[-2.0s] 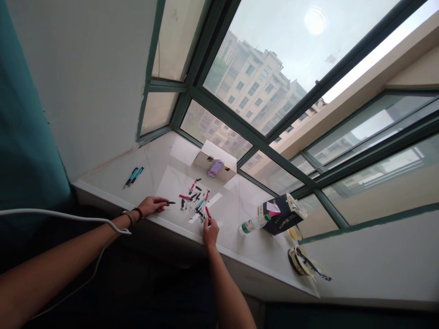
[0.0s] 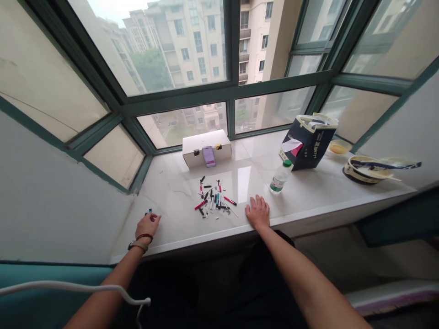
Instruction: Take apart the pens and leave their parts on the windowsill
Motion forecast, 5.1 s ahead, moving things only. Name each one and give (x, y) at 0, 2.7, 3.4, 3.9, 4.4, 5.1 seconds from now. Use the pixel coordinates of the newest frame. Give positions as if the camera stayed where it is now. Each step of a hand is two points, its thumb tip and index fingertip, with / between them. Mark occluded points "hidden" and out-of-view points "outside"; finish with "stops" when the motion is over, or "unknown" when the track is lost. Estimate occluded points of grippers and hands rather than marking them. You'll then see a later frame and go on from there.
turquoise pen with black grip: (150, 215) (202, 282) (210, 269) (211, 263) (199, 260) (192, 255)
right hand: (249, 206)/(252, 198) (217, 272)/(226, 288) (224, 256)/(230, 268) (225, 251)/(231, 261) (222, 248)/(224, 252) (230, 208)/(231, 204)

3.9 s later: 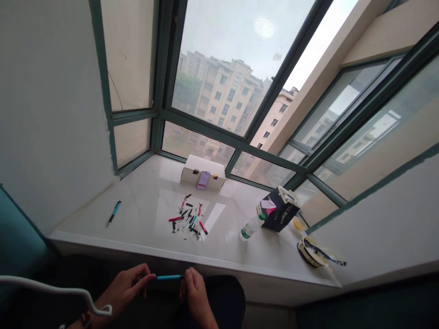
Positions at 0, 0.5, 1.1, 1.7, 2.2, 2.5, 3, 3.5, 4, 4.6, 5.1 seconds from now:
turquoise pen with black grip: (167, 278) (155, 271) (150, 262) (163, 256) (160, 261) (163, 272) (167, 281) (168, 278) (166, 280) (166, 281) (170, 279)
left hand: (156, 274)/(147, 287) (146, 263)/(129, 289) (140, 269)/(128, 288) (152, 260)/(141, 275) (149, 266)/(140, 271) (151, 276)/(145, 272) (150, 284)/(152, 279) (150, 281)/(150, 280) (150, 282)/(150, 277) (149, 275)/(147, 285) (151, 281)/(151, 282)
right hand: (187, 269)/(185, 284) (186, 265)/(184, 272) (205, 232)/(206, 230) unknown

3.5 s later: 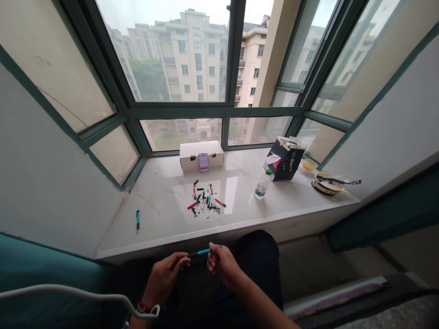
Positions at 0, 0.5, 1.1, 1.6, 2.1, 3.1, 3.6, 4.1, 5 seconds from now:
turquoise pen with black grip: (202, 252) (200, 254) (202, 253) (204, 250) (204, 253) (228, 242) (209, 244) (199, 261) (200, 257)
left hand: (187, 260)/(188, 259) (188, 261)/(187, 257) (184, 256)/(188, 263) (188, 260)/(189, 260) (183, 255)/(185, 264) (192, 207)/(192, 204) (194, 246)/(199, 240) (193, 250)/(200, 246) (195, 246)/(198, 244)
right hand: (211, 244)/(215, 261) (210, 242)/(214, 259) (211, 244)/(215, 261) (212, 245)/(216, 261) (215, 245)/(216, 261) (238, 240)/(239, 253) (220, 241)/(219, 255) (209, 259)/(203, 266) (212, 256)/(209, 258)

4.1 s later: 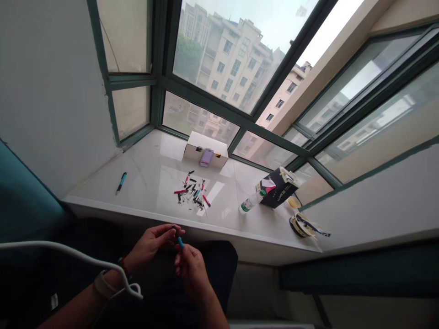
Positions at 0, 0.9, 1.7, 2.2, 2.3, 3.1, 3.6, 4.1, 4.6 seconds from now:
turquoise pen with black grip: (180, 242) (183, 239) (184, 233) (183, 233) (182, 234) (175, 236) (193, 232) (197, 210) (198, 194)
left hand: (176, 231)/(181, 230) (180, 228)/(180, 227) (179, 232)/(181, 221) (176, 230)/(179, 220) (176, 229)/(177, 224) (170, 226)/(165, 229) (160, 217)/(157, 217) (158, 223)/(157, 221) (161, 224)/(159, 222)
right hand: (186, 245)/(176, 250) (189, 244)/(184, 244) (189, 239)/(190, 236) (188, 238)/(188, 236) (187, 238)/(188, 235) (182, 241)/(183, 238) (197, 235)/(197, 233) (199, 213)/(199, 211) (195, 212)/(191, 216)

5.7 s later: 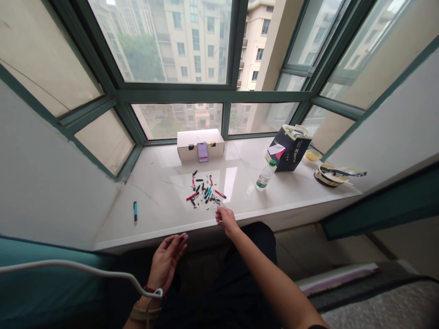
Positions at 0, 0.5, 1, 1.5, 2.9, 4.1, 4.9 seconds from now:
black pen grip section: (180, 238) (182, 238) (191, 242) (188, 244) (186, 202) hidden hidden
left hand: (180, 239)/(177, 237) (181, 241)/(177, 239) (190, 244)/(186, 242) (187, 247)/(182, 245) (192, 200)/(188, 201) (149, 210)/(142, 210) (134, 219)/(130, 221)
right hand: (218, 206)/(217, 213) (207, 210)/(208, 211) (195, 244)/(196, 245) (198, 238)/(199, 239) (237, 200)/(238, 196) stops

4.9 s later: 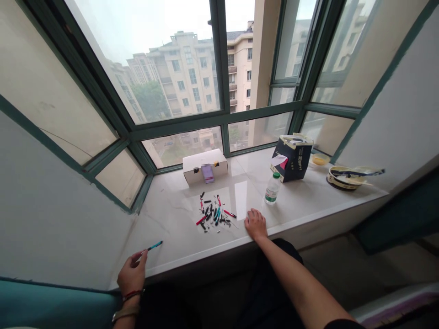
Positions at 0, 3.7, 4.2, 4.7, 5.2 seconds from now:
turquoise pen with black grip: (149, 249) hidden hidden (211, 290) (197, 286)

